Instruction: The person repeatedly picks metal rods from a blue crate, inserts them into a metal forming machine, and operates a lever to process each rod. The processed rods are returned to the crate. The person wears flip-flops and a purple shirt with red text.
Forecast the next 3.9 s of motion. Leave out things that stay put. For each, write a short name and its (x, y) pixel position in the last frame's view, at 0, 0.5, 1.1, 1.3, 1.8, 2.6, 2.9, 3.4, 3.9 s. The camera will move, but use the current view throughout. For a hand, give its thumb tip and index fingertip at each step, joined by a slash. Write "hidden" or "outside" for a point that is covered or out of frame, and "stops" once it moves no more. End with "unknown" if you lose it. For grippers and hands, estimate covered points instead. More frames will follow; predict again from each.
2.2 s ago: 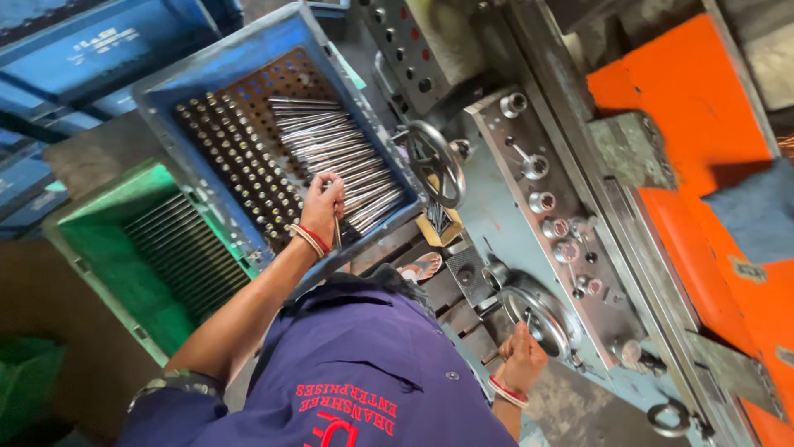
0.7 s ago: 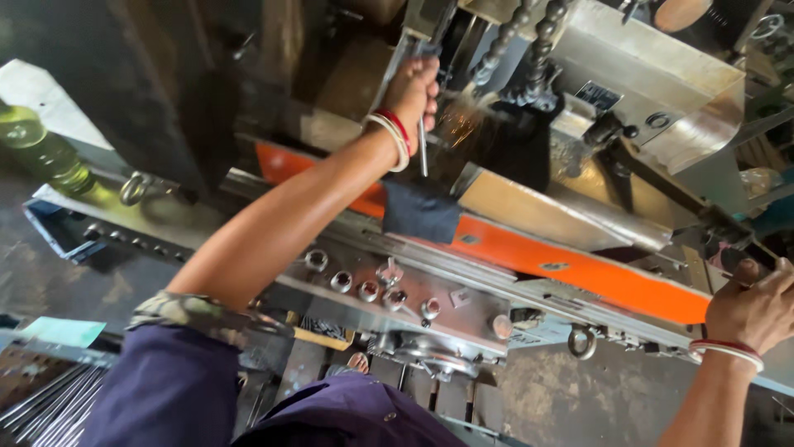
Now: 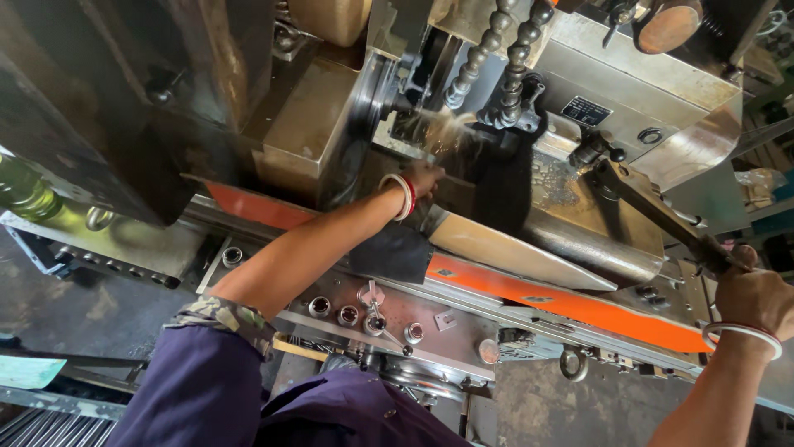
long dark machine lever: (670, 217) (671, 218) (670, 221) (669, 222) (673, 228) (677, 232) (681, 233) (686, 232) (675, 232)
shiny steel rod: (424, 196) (427, 204) (420, 194) (441, 180) (462, 167) (453, 166) (456, 172) (462, 166) (466, 166)
left hand: (449, 165)/(446, 175) (452, 179)/(446, 183) (455, 151)/(452, 159) (460, 128)/(459, 139) (449, 104)/(457, 121) (444, 103)/(449, 121) (451, 111)/(452, 130) (440, 102)/(461, 116) (443, 111)/(445, 121)
right hand: (749, 256)/(746, 294) (751, 257)/(747, 292) (754, 261)/(750, 295) (754, 260)/(753, 298) (758, 269)/(762, 305) (765, 279)/(771, 314) (767, 277)/(773, 316) (776, 277)/(779, 315) (759, 289)/(761, 333)

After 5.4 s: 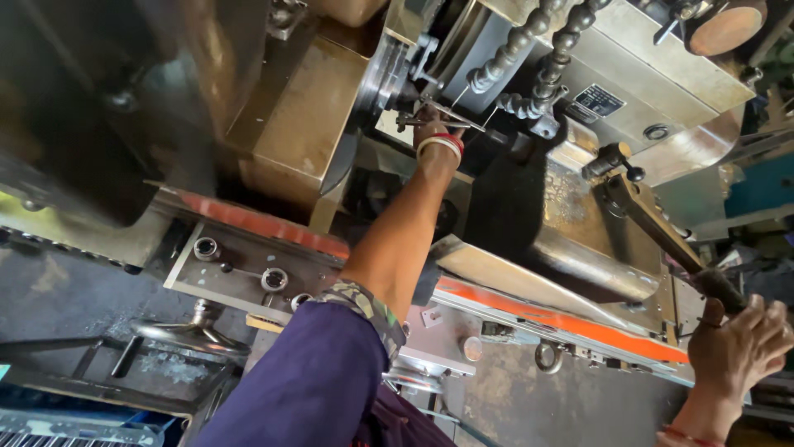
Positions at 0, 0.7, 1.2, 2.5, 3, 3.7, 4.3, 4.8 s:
shiny steel rod: (439, 123) (240, 188) (48, 356) outside outside hidden hidden hidden
shiny steel rod: hidden hidden hidden hidden (117, 420) outside outside outside
left hand: (427, 100)/(427, 98) (277, 201)/(265, 186) (47, 330)/(63, 347) outside outside outside outside outside
right hand: (718, 296)/(761, 303) (236, 294)/(239, 251) (149, 330)/(165, 328) outside (131, 403)/(125, 405) outside outside outside

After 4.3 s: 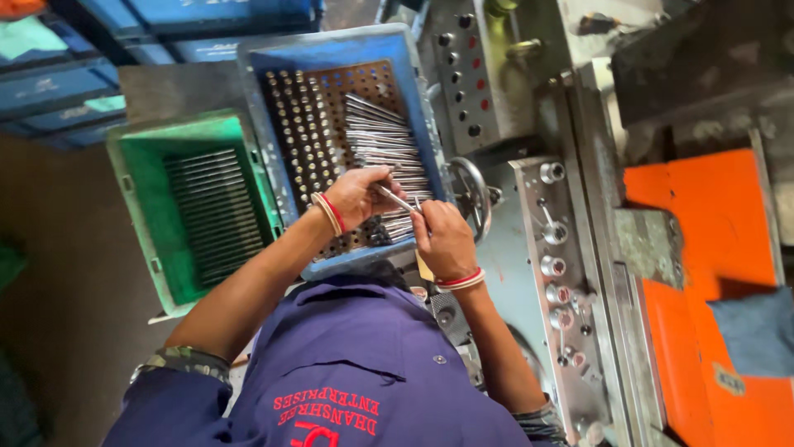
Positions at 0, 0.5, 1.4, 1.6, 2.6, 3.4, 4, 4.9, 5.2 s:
shiny steel rod: (395, 199) (407, 187) (435, 175) (392, 200) (688, 195) (716, 301) (698, 308) (695, 315) (695, 314)
left hand: (377, 163)/(383, 175) (432, 182)/(422, 184) (454, 164)/(445, 183) (404, 145)/(403, 156) (769, 160)/(761, 163) outside (748, 322)/(737, 319) (726, 332)/(719, 330) (732, 333)/(725, 331)
right hand: (414, 214)/(423, 218) (441, 226)/(438, 230) (460, 220)/(461, 254) (477, 245)/(479, 271) outside outside outside outside outside

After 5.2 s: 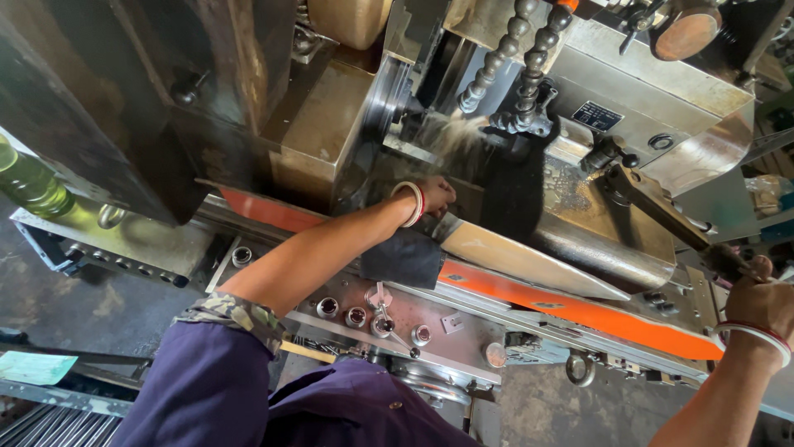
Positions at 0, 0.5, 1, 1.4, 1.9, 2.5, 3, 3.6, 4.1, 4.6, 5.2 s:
long dark machine lever: (676, 223) (679, 226) (679, 232) (680, 231) (680, 227) (682, 221) (682, 219) (686, 218) (683, 215) (623, 199) (623, 199)
shiny steel rod: (457, 127) (457, 127) (457, 127) (461, 129) (463, 128) (445, 144) (446, 142) (450, 141) (454, 137) (451, 139) (287, 140)
shiny steel rod: (435, 211) (452, 182) (462, 175) (462, 180) (460, 173) (469, 174) (467, 139) (472, 137) (473, 133) (470, 132) (455, 124)
left hand: (462, 196)/(461, 198) (474, 123)/(472, 135) (461, 106)/(466, 120) (463, 114)/(464, 134) (437, 109)/(454, 121) (446, 126)/(454, 131) (444, 122)/(441, 123) (441, 121)/(448, 122) (441, 117)/(445, 113) (440, 119)/(440, 113) (347, 151)/(317, 136)
right hand: (763, 270)/(754, 300) (768, 275)/(764, 308) (773, 287)/(767, 318) (776, 288)/(769, 325) (773, 287)/(769, 326) (787, 274)/(776, 299) (793, 275)/(782, 300) outside/(784, 303) (792, 277)/(777, 312) (757, 278)/outside (272, 290)/(266, 267)

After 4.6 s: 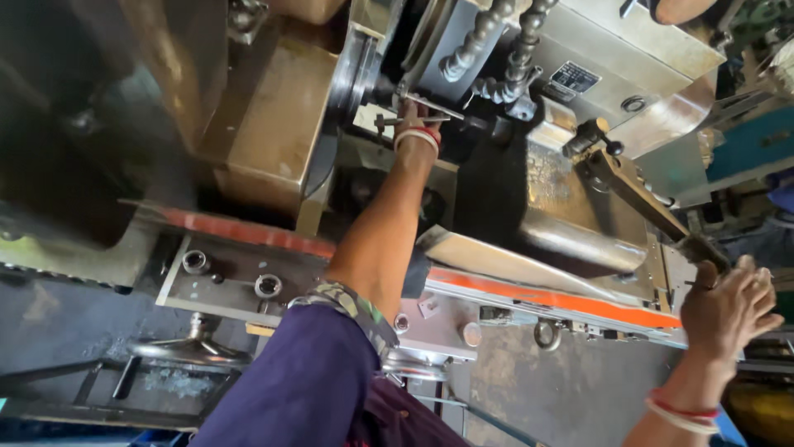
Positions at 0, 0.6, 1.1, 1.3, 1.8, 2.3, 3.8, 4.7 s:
shiny steel rod: (418, 120) (270, 146) outside (1, 425) outside outside hidden hidden
left hand: (404, 93)/(403, 85) (304, 162)/(265, 139) (3, 365)/(16, 392) (4, 387)/(21, 413) outside outside outside outside
right hand: (712, 262)/(749, 255) (230, 298)/(220, 274) (104, 362)/(103, 364) (42, 411)/(45, 425) (41, 422)/(49, 444) outside outside outside

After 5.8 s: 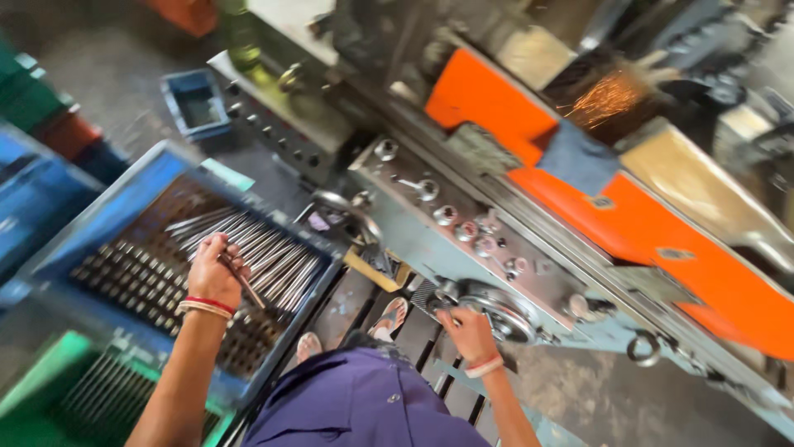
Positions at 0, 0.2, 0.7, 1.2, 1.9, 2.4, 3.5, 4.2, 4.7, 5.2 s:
shiny steel rod: (244, 284) (295, 217) (583, 69) (578, 137) (578, 153) (581, 153) (579, 147) (609, 134) (602, 129) (606, 134)
left hand: (219, 232)/(223, 233) (287, 160)/(290, 164) outside/(631, 2) (637, 89)/(637, 89) (615, 138)/(611, 137) (614, 141)/(611, 137) (620, 124)/(613, 128) (625, 68)/(627, 83) (616, 64)/(618, 81) (626, 70)/(620, 93)
right hand: (442, 315)/(454, 324) (518, 344)/(525, 345) outside outside outside outside outside outside outside outside

